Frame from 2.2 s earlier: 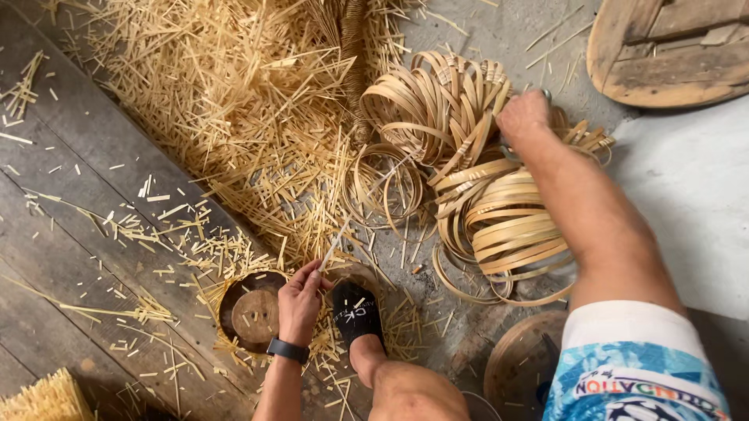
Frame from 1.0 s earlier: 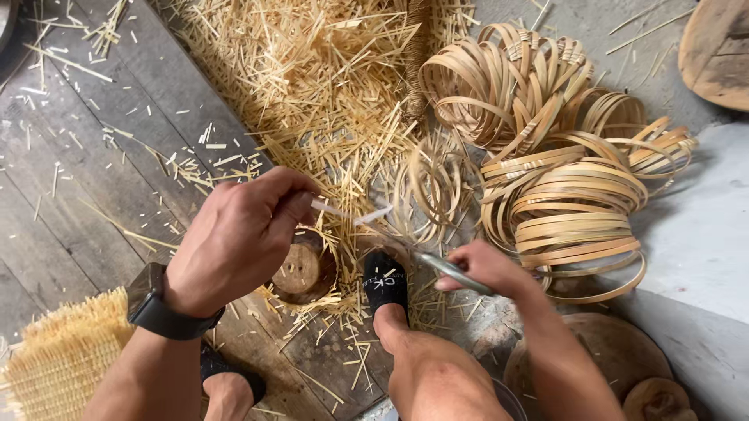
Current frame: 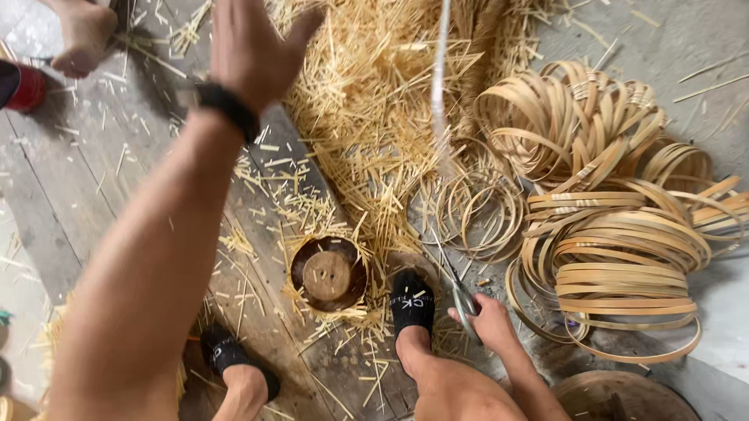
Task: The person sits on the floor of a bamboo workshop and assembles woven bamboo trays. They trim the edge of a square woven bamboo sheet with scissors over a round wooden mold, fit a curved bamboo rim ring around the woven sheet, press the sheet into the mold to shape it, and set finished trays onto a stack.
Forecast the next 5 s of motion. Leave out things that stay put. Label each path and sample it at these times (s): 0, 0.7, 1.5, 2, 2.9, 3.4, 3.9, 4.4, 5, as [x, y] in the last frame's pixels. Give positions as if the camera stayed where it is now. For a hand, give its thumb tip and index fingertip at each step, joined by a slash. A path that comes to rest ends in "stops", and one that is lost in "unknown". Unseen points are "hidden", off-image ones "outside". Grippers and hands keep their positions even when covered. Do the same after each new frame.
large metal scissors: [455, 284] [405, 239] [382, 240] [366, 232] [367, 220] [377, 218] [380, 215] [376, 221] [363, 230]
round dark wooden mold: [328, 275] [315, 264] [299, 267] [311, 262] [308, 256] [307, 259] [304, 263] [304, 267] [308, 269]
white plastic tie string: [440, 94] [426, 135] stops
round woven bamboo tray: [328, 276] [311, 265] [294, 268] [308, 262] [305, 256] [304, 259] [300, 264] [301, 268] [304, 269]
left hand: [307, 31]/outside [352, 282]/[321, 241] [352, 272]/[311, 242] [351, 278]/[327, 242] [347, 273]/[308, 243] [334, 288]/[321, 244] [346, 278]/[306, 242] stops
right hand: [451, 314]/[468, 312] [403, 259]/[429, 243] [386, 260]/[407, 236] [387, 234]/[398, 222] [389, 210]/[396, 210] [394, 211]/[403, 211] [398, 227]/[411, 202] [391, 230]/[403, 208] [387, 229]/[393, 219]

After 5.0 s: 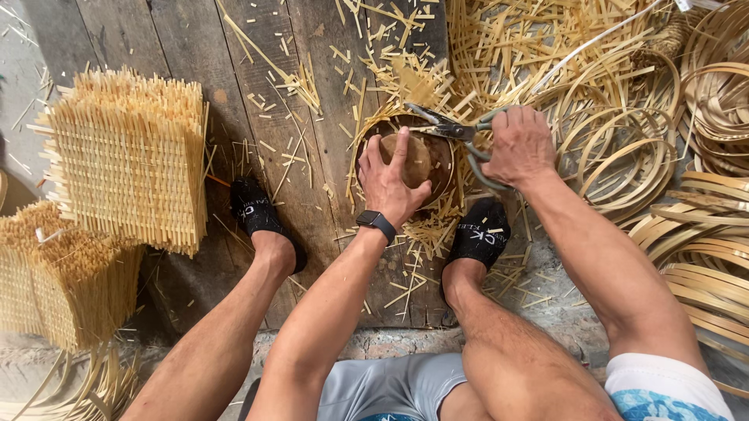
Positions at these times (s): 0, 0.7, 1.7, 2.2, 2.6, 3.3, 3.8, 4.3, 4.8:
large metal scissors: [465, 133] [478, 138] [518, 128] [559, 192] [522, 163] [537, 79] [499, 115] stops
round dark wooden mold: [405, 160] [402, 164] [403, 174] [403, 183] [401, 183] [403, 181] [417, 188] [415, 179] [414, 169]
round woven bamboo tray: [405, 160] [402, 164] [403, 174] [405, 183] [404, 184] [406, 181] [418, 191] [415, 180] [415, 175]
left hand: [428, 187]/[403, 126] [435, 188]/[405, 131] [418, 174]/[379, 149] [409, 173]/[373, 150] [389, 143]/[374, 137] [392, 142]/[374, 131] [417, 131]/[409, 126] [374, 165]/[365, 159] [377, 173]/[382, 176]
right hand: [493, 144]/[511, 134] [491, 146]/[516, 135] [498, 157]/[537, 158] [535, 203]/[542, 213] [504, 187]/[526, 194] [513, 100]/[540, 111] [448, 163]/[452, 162] [456, 176]/[459, 171] [455, 184]/[453, 182]

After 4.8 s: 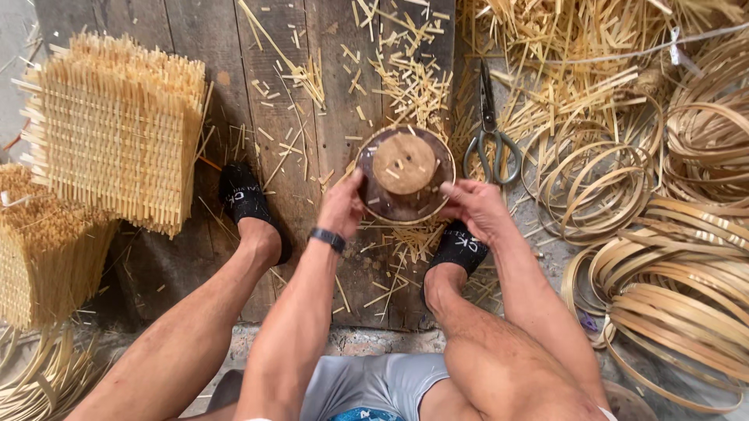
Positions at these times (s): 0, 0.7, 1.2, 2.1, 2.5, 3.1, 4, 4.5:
round dark wooden mold: [404, 171] [409, 179] [445, 173] [387, 158] [385, 157] [386, 158] hidden hidden
round woven bamboo tray: [405, 175] [389, 174] [367, 173] hidden hidden hidden hidden hidden
square woven bamboo sheet: hidden hidden hidden [114, 127] [106, 114] [135, 123] [378, 172] [380, 177]
left hand: [368, 170]/[373, 174] [380, 179]/[370, 151] [335, 164]/[337, 165] [328, 151]/[306, 126] [193, 165]/[142, 137] [158, 137]/[130, 121] [338, 175]/[329, 167] [297, 163]/[263, 146]
right hand: [443, 188]/[441, 186] [401, 208]/[440, 150] [464, 195]/[454, 156] [425, 173]/[420, 171] [429, 179]/[422, 187] [444, 181]/[434, 186] [419, 176]/[430, 162] [572, 206]/[579, 209]

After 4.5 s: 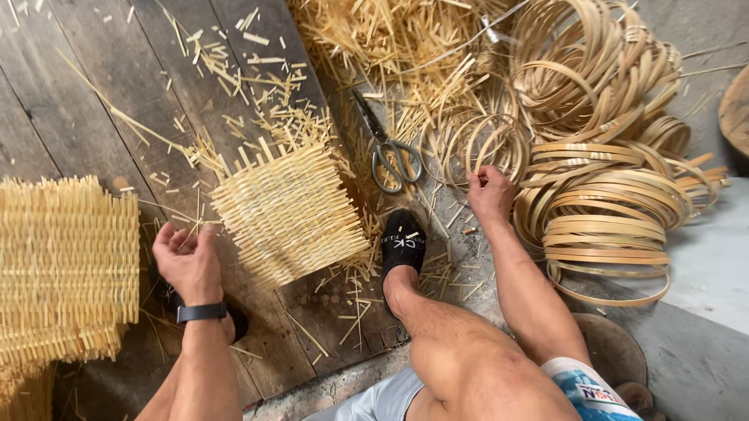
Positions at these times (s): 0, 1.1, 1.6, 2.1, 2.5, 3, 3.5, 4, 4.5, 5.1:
square woven bamboo sheet: [290, 213] [290, 213] [290, 213] [290, 213] [290, 213] [290, 213] [290, 213] [290, 213] [290, 213] [300, 189]
bamboo rim ring: [496, 150] [351, 289] [364, 285] [304, 215] [297, 214] [297, 197] [295, 197] [300, 200] stops
left hand: [209, 225]/[170, 223] [227, 223]/[289, 225] [245, 196]/[284, 242] [215, 185]/[219, 204] [211, 184]/[231, 201] [243, 208]/[238, 203] [244, 207]/[235, 205] [253, 213]/[244, 208] [254, 215]/[245, 213] [268, 153]/[271, 149]
right hand: [469, 169]/[476, 169] [283, 258]/[293, 238] [278, 253]/[288, 236] [336, 150]/[343, 182] [339, 166]/[335, 175] [330, 174]/[332, 167] [330, 174]/[330, 168] [330, 172]/[331, 168] [324, 175]/[326, 156] [302, 244]/[281, 207]

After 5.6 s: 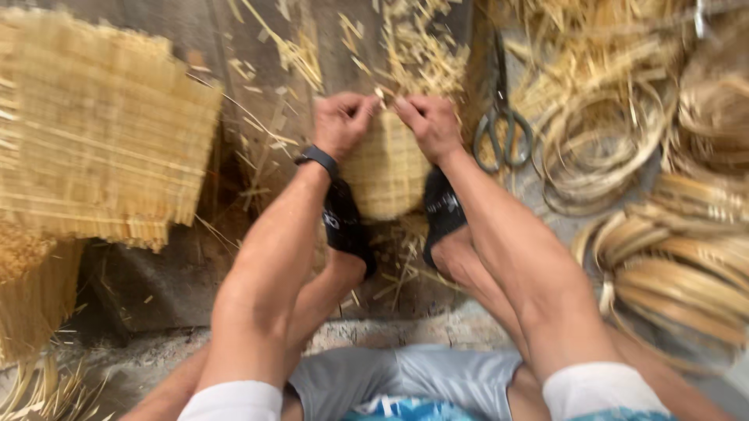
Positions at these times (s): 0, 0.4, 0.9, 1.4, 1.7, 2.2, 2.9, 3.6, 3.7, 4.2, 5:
large metal scissors: [501, 111] [501, 111] [501, 111] [532, 127] [544, 170] [502, 140] [495, 130] [483, 133] [481, 130] [482, 129] [473, 126]
round dark wooden mold: hidden [468, 248] [468, 248] [452, 158] [429, 165] [420, 160] [413, 161] [420, 156] stops
square woven bamboo sheet: [385, 161] [380, 159] [386, 163] [397, 141] [402, 151] stops
bamboo rim ring: [385, 164] [379, 157] [385, 165] [397, 144] stops
left hand: [384, 87]/[380, 96] [400, 149]/[375, 107] [382, 213]/[376, 195] [416, 171]/[405, 122] [412, 187]/[423, 127] [425, 172]/[399, 112] [421, 184]/[410, 121] [425, 176]/[402, 118] [422, 178]/[410, 120] [428, 178]/[398, 115] [429, 170]/[397, 115]

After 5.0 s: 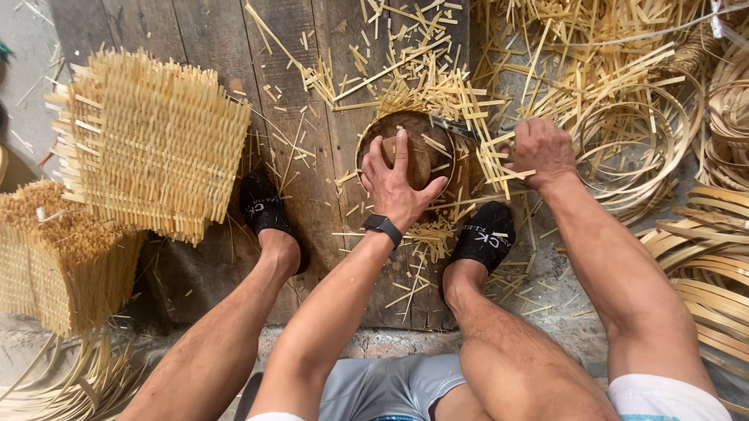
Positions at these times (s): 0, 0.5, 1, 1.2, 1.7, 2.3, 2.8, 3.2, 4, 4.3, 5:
large metal scissors: [470, 133] [476, 134] [470, 134] [457, 130] [457, 136] [528, 97] stops
round dark wooden mold: [406, 158] [406, 159] [406, 158] [405, 163] [402, 169] [403, 175] [413, 186] [411, 178] [409, 159] [439, 181] [491, 178]
square woven bamboo sheet: [406, 158] [406, 159] [406, 158] [405, 163] [402, 169] [404, 174] [415, 183] [412, 178] [409, 159] [428, 167] [359, 150]
bamboo rim ring: [406, 158] [406, 159] [406, 158] [405, 163] [402, 169] [404, 174] [415, 183] [412, 178] [409, 159] [430, 168] [359, 150]
left hand: [437, 179]/[402, 127] [419, 191]/[421, 134] [429, 188]/[422, 127] [421, 197]/[435, 145] [399, 203]/[438, 167] [399, 126]/[379, 113] [423, 118]/[413, 114] [372, 171]/[372, 171] [391, 189]/[389, 184] [418, 202]/[401, 169] [328, 169]/[335, 171]
right hand: [497, 137]/[522, 138] [500, 135]/[525, 140] [497, 149]/[522, 126] [507, 132]/[511, 134] [495, 138]/[507, 140] [491, 146]/[515, 128] [453, 173]/[460, 172] [451, 194]/[453, 190] [441, 192]/[444, 192] [435, 186]/[438, 165] [515, 203]/[494, 167]

